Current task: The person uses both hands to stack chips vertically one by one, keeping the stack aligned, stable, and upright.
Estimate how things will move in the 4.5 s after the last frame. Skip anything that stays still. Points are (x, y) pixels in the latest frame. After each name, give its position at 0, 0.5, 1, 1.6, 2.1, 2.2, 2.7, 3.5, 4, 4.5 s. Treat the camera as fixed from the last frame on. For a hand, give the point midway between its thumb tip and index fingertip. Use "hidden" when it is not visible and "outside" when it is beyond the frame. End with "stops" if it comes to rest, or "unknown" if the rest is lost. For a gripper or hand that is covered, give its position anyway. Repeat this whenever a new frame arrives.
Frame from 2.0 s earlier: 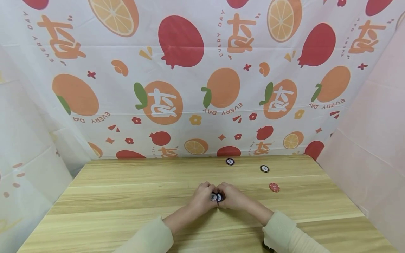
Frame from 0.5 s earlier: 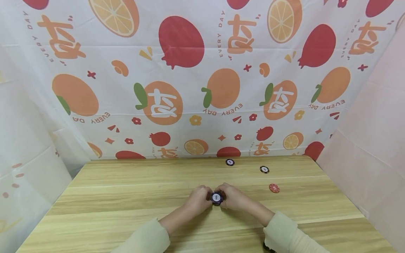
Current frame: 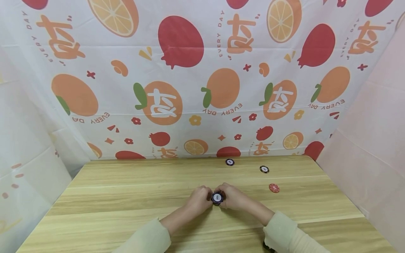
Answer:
black poker chip: (265, 169) (265, 169) (265, 169) (265, 169) (265, 169) (265, 169) (262, 169) (254, 171) (236, 177) (220, 190)
right hand: (207, 201) (205, 202) (206, 202) (236, 171) (254, 169) (253, 169) (252, 172) (242, 172) (224, 178) (208, 192)

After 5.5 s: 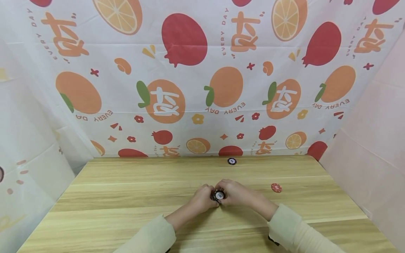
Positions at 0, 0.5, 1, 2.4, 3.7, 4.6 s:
right hand: (207, 196) (208, 197) (207, 197) (224, 169) (223, 167) (221, 171)

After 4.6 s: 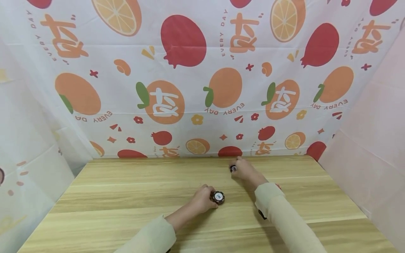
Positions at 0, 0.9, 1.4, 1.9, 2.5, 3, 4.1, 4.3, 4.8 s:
purple poker chip: (233, 169) (232, 176) (230, 181) (227, 184) (223, 188) (221, 193) (219, 196) stops
right hand: (221, 171) (219, 180) (216, 184) (214, 187) (209, 192) (207, 195) (206, 198) stops

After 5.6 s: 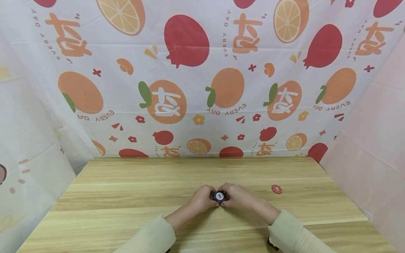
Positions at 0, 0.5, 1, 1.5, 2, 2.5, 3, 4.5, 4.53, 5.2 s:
red poker chip: (277, 189) (277, 189) (277, 189) (277, 189) (277, 189) hidden hidden (272, 187) (272, 187) (260, 189)
right hand: (210, 199) (210, 200) (210, 200) (210, 200) (212, 199) (239, 184) (255, 185) (262, 192) (262, 192) (249, 192)

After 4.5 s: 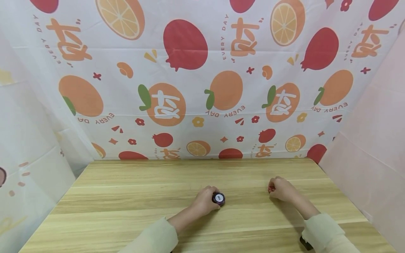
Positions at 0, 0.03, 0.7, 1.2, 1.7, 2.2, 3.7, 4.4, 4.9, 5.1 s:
red poker chip: (271, 188) (271, 188) (259, 190) (246, 194) (234, 196) (224, 197) (219, 197) stops
right hand: (262, 193) (261, 193) (249, 194) (236, 197) (222, 199) (212, 200) (206, 200) (205, 200) (207, 199) (212, 200)

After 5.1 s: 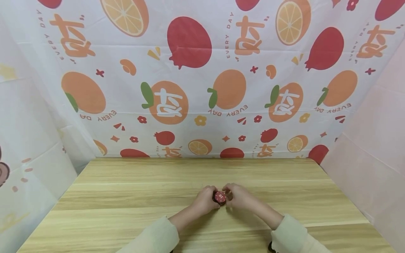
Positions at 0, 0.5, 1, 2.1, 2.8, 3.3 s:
stack of poker chips: (220, 199) (220, 199) (219, 198) (212, 188) (212, 188) hidden
red poker chip: (220, 197) (221, 196) (219, 195) (212, 186) (212, 185) hidden
left hand: (208, 203) (208, 203) (207, 202) (200, 191) (199, 190) unknown
right hand: (213, 200) (213, 203) (212, 202) (204, 189) (204, 189) unknown

